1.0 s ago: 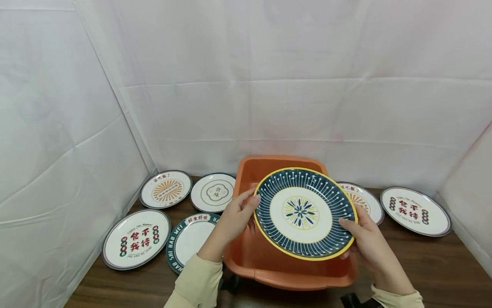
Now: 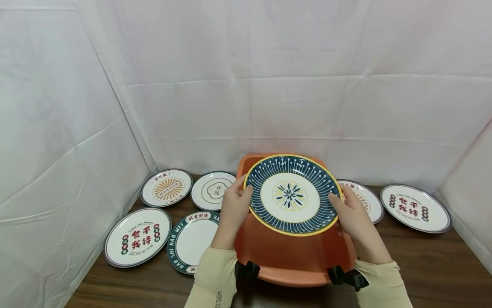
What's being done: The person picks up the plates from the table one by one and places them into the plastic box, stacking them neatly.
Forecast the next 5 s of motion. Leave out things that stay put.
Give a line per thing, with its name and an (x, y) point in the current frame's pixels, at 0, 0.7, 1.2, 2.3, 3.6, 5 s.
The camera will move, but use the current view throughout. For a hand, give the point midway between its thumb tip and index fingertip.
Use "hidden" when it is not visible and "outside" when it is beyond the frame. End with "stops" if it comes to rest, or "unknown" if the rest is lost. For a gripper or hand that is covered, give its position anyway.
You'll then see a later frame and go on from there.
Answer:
blue patterned plate with yellow rim: (293, 195) (292, 175) (288, 194) (285, 213) (284, 217) (285, 218)
left hand: (253, 179) (256, 165) (253, 185) (256, 203) (256, 206) (267, 175)
right hand: (329, 186) (329, 170) (324, 191) (314, 212) (313, 207) (313, 189)

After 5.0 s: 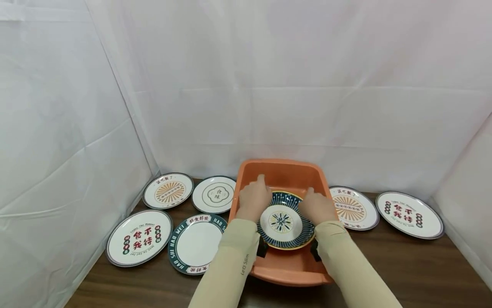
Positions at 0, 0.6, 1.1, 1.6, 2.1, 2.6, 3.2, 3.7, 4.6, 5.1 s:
white plate with large red characters: (409, 215) (409, 215) (409, 215) (408, 213) (408, 213) (409, 215) (413, 216) (406, 195) (361, 169) (315, 177)
left hand: (266, 179) (233, 179) (222, 201) (227, 218) (238, 223) (239, 225) (238, 227) (238, 226) (244, 223) (268, 180)
right hand: (310, 193) (379, 184) unknown

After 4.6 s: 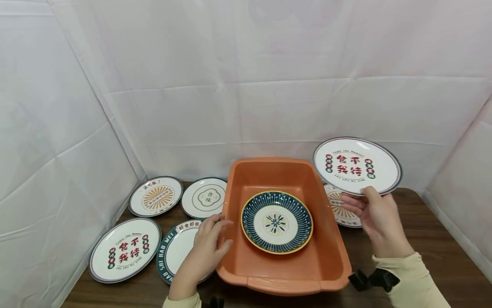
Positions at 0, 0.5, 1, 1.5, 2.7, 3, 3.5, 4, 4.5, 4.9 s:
white plate with large red characters: (357, 167) (309, 179) (287, 191) (281, 187) (278, 185) (280, 189) (276, 198) (275, 208) (275, 216) (276, 215)
left hand: (236, 228) (259, 182) (252, 173) (245, 172) (246, 169) (250, 175) (247, 189) (250, 198) (253, 209) (253, 209)
right hand: (358, 182) (314, 197) (295, 206) (290, 205) (312, 172) (313, 175) (306, 191) (307, 196) (304, 209) (304, 211)

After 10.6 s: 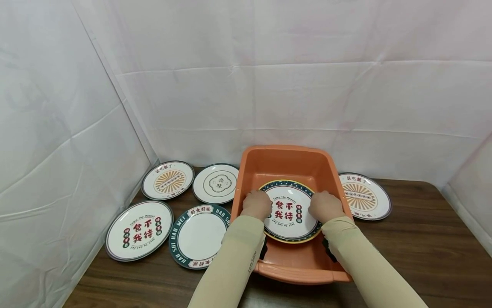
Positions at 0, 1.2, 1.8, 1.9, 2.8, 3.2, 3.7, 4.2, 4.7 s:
white plate with orange sunburst: (362, 196) (362, 196) (362, 196) (362, 196) (365, 201) (371, 203) (383, 189) (367, 173) (332, 180)
left hand: (266, 202) (265, 184) (226, 196) (227, 202) (239, 210) (238, 211) (234, 206) (224, 191) (246, 193)

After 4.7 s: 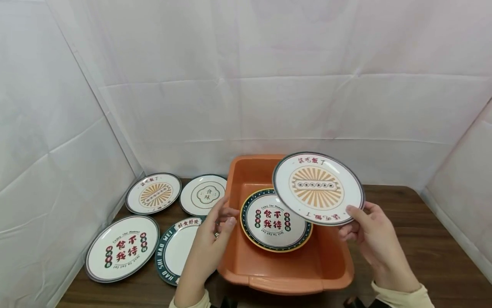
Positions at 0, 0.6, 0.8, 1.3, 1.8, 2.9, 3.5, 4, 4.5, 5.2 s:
white plate with orange sunburst: (318, 188) (281, 215) (280, 216) (280, 222) (281, 221) (279, 178) (279, 196) (277, 210) (278, 215) (278, 217)
left hand: (235, 204) (244, 204) (240, 204) (239, 204) (243, 203) (248, 167) (248, 189) (252, 200) stops
right hand: (349, 200) (315, 224) (310, 224) (315, 211) (318, 205) (313, 170) (309, 187) (305, 196) (304, 202) (305, 203)

